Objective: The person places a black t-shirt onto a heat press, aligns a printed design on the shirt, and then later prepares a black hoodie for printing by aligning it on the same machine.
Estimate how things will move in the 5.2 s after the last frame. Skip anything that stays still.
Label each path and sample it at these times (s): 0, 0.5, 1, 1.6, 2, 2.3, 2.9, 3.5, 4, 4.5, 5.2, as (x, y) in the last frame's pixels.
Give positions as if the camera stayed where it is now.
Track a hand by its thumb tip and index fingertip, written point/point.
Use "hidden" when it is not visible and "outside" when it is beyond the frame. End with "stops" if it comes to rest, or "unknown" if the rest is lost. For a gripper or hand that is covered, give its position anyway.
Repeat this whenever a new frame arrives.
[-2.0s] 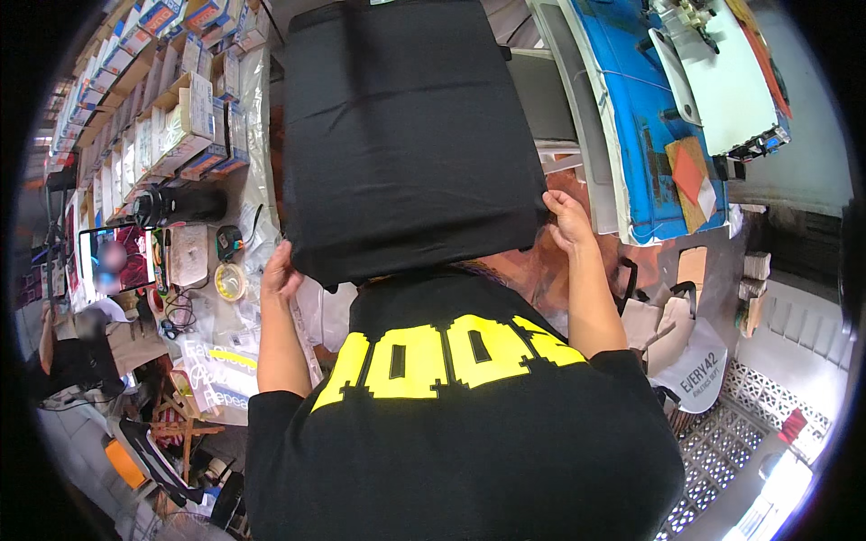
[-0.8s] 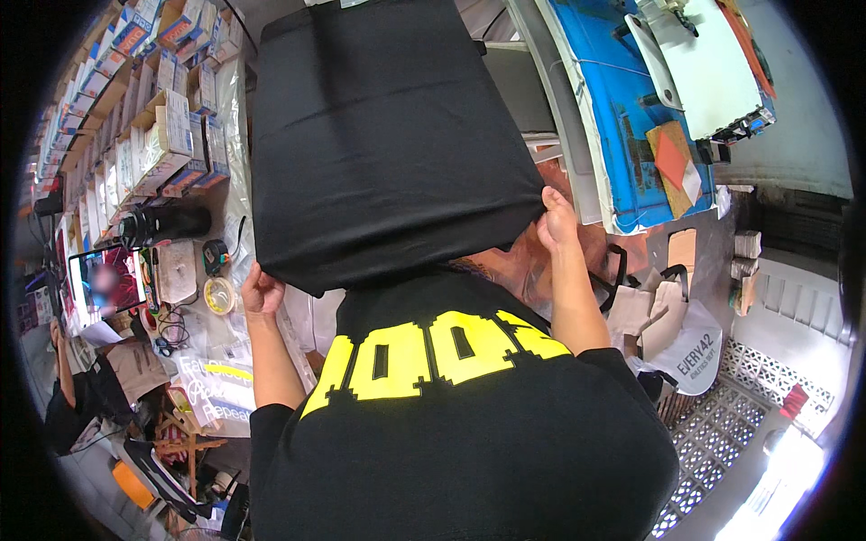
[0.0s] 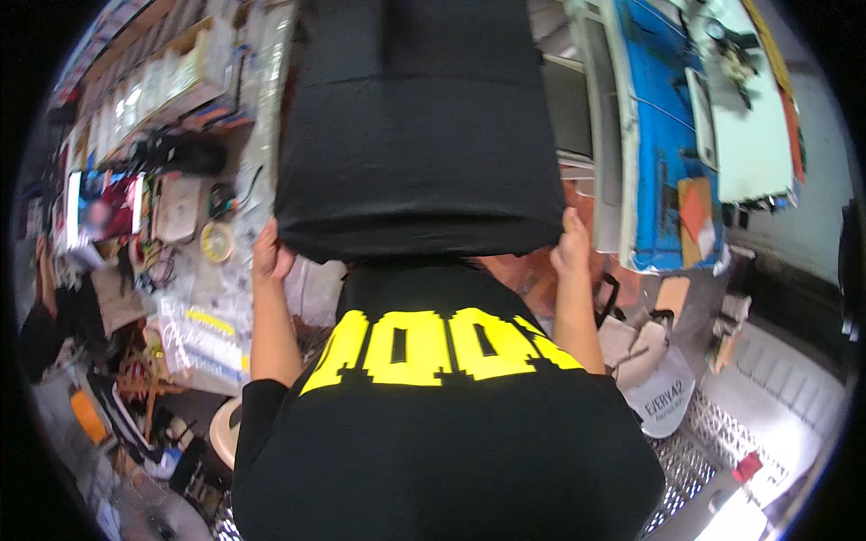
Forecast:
black t-shirt: (419, 122) (422, 113) (418, 118) (420, 124) (425, 119) (423, 117) (421, 152) stops
Pickleball text transfer sheet: (200, 344) (200, 344) (200, 344) (200, 344) (200, 344) (200, 344) (200, 344) (214, 336) (161, 323) (381, 92) (426, 63)
left hand: (274, 219)/(290, 208) (298, 172)/(327, 176) (275, 42)/(290, 42) (276, 46)/(290, 41) (308, 112)/(317, 117) (315, 202)/(328, 201) (277, 300)/(283, 303) (241, 366)/(251, 384) (168, 339)/(169, 337) (425, 253)/(426, 241) (405, 99)/(394, 63)
right hand: (570, 207)/(553, 203) (535, 171)/(511, 175) (559, 45)/(548, 42) (573, 58)/(562, 59) (544, 110)/(522, 120) (533, 193)/(515, 197) (497, 194)/(494, 194) (510, 247)/(514, 246) (447, 256)/(450, 256) (445, 101)/(443, 100) (456, 99)/(480, 67)

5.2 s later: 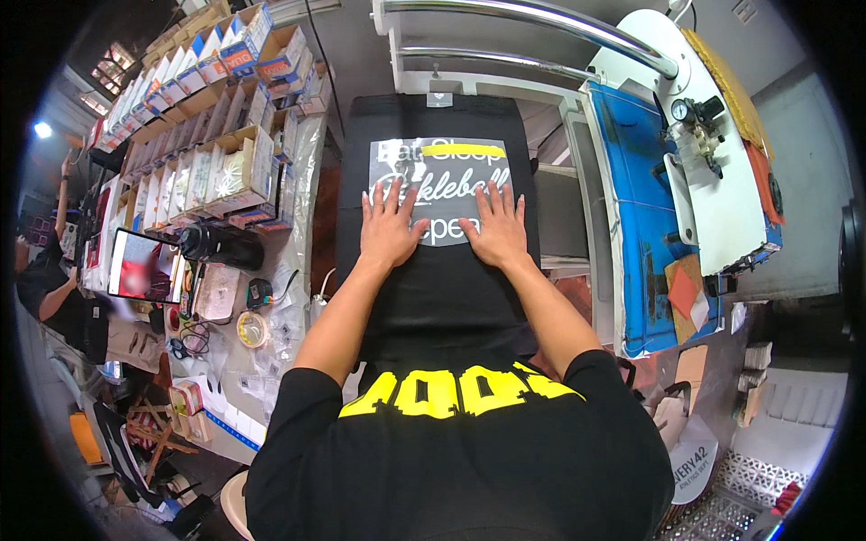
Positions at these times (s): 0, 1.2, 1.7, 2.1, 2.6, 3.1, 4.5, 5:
left hand: (423, 222)/(413, 189) (395, 242)/(387, 218) (392, 248)/(384, 221) stops
right hand: (467, 220)/(486, 189) (489, 255)/(503, 229) stops

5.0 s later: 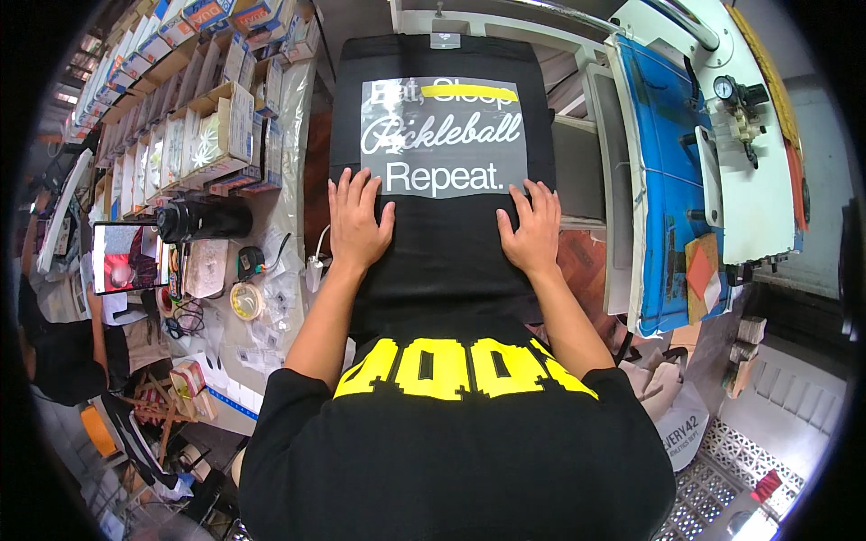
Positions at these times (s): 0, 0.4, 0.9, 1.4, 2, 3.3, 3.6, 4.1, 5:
right hand: (504, 213)/(515, 187) (502, 214)/(514, 190) (557, 158)/(551, 167) (574, 113)/(556, 109) (593, 103)/(585, 96) (577, 139)/(592, 123) (576, 138)/(589, 124) (571, 117)/(553, 114) (625, 155)/(630, 143)

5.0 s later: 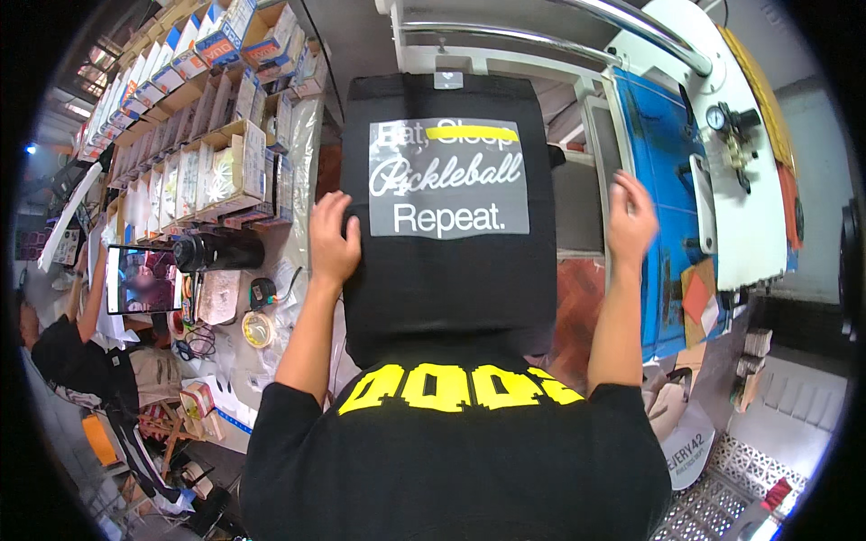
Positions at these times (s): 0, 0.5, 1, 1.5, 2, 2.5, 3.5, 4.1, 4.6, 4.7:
blue and white heat press head: (697, 206) (694, 197) (662, 203) (558, 227) (452, 232) (455, 260) stops
left hand: (352, 216)/(343, 194) (385, 242)/(384, 221) (384, 237)/(385, 218) (351, 208)/(353, 199) (319, 343)/(318, 336) (392, 406)/(389, 401) outside (483, 538)/outside stops
right hand: (622, 190)/(627, 177) (728, 269)/(730, 276) (683, 274)/(699, 279) (577, 302)/(681, 293) (448, 307)/(542, 270) (452, 389)/(461, 371) outside outside outside outside

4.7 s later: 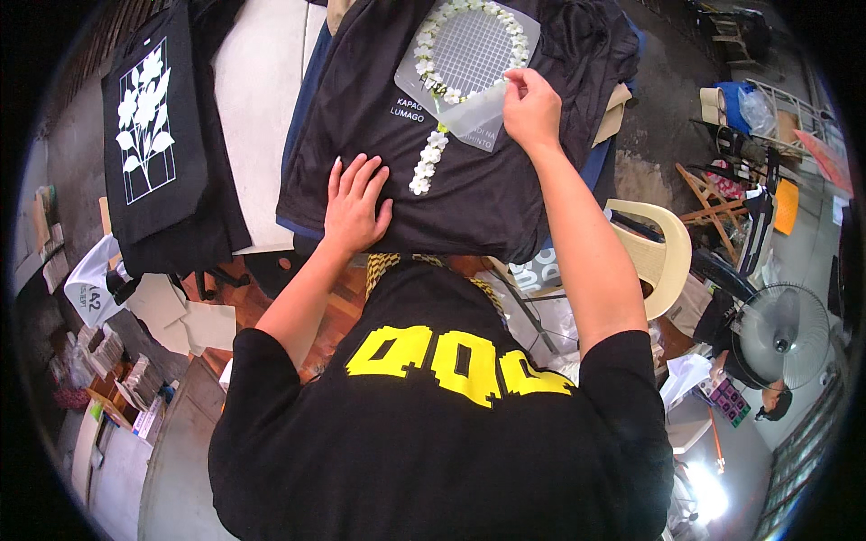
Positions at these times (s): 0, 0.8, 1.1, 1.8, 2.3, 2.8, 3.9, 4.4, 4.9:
racket-shaped clear transfer film: (467, 70) (550, 52) (646, 158) (473, 354) (497, 367) (495, 357) hidden hidden hidden
left hand: (386, 201)/(386, 169) (426, 102)/(413, 60) (454, 103)/(453, 62) (512, 69)/(498, 32) (423, 161)/(413, 119) (425, 230)/(426, 196) (472, 290)/(473, 284) (467, 352)/(468, 343) (454, 350)/(454, 341)
right hand: (516, 81)/(512, 73) (666, 104)/(670, 97) (692, 268)/(699, 264) (429, 396)/(429, 396) (478, 388)/(477, 386) (486, 369)/(483, 376) (474, 525)/(471, 529) (478, 519)/(474, 523) (474, 518)/(468, 522)

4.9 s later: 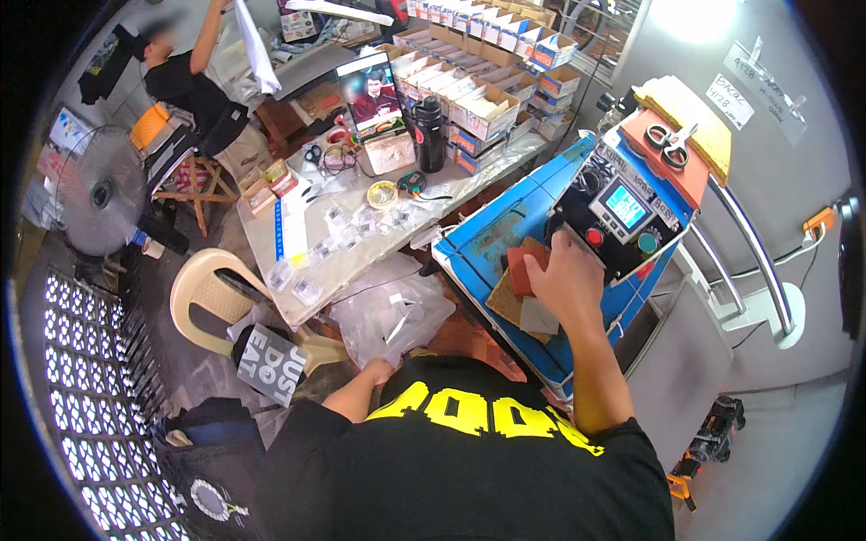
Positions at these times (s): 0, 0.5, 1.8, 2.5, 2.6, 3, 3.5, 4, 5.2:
black t-shirt: (447, 319) (447, 319) (447, 319) (550, 260) (546, 259) (546, 266) (524, 268) (158, 434) (234, 489)
Pickleball text transfer sheet: hidden (572, 225) (572, 225) (572, 225) (572, 225) (578, 232) (574, 224) hidden (195, 500)
blue and white heat press head: (582, 237) (633, 256) (707, 350) (704, 364) (707, 353) (702, 358) stops
left hand: (392, 374)/(389, 375) (389, 350)/(386, 347) (387, 328)/(388, 328) (414, 239)/(426, 247) (414, 247)/(418, 252) (410, 239)/(410, 245) (404, 261)/(413, 251) (142, 533)/(130, 519) (349, 454)/(350, 452)
right hand: (531, 258)/(558, 248) (605, 325)/(625, 322) (690, 434)/(697, 436) (700, 440)/(706, 443) (698, 433)/(702, 436) (545, 368)/(544, 369) (655, 337)/(663, 302) (157, 224)/(159, 196) (421, 380)/(429, 376)

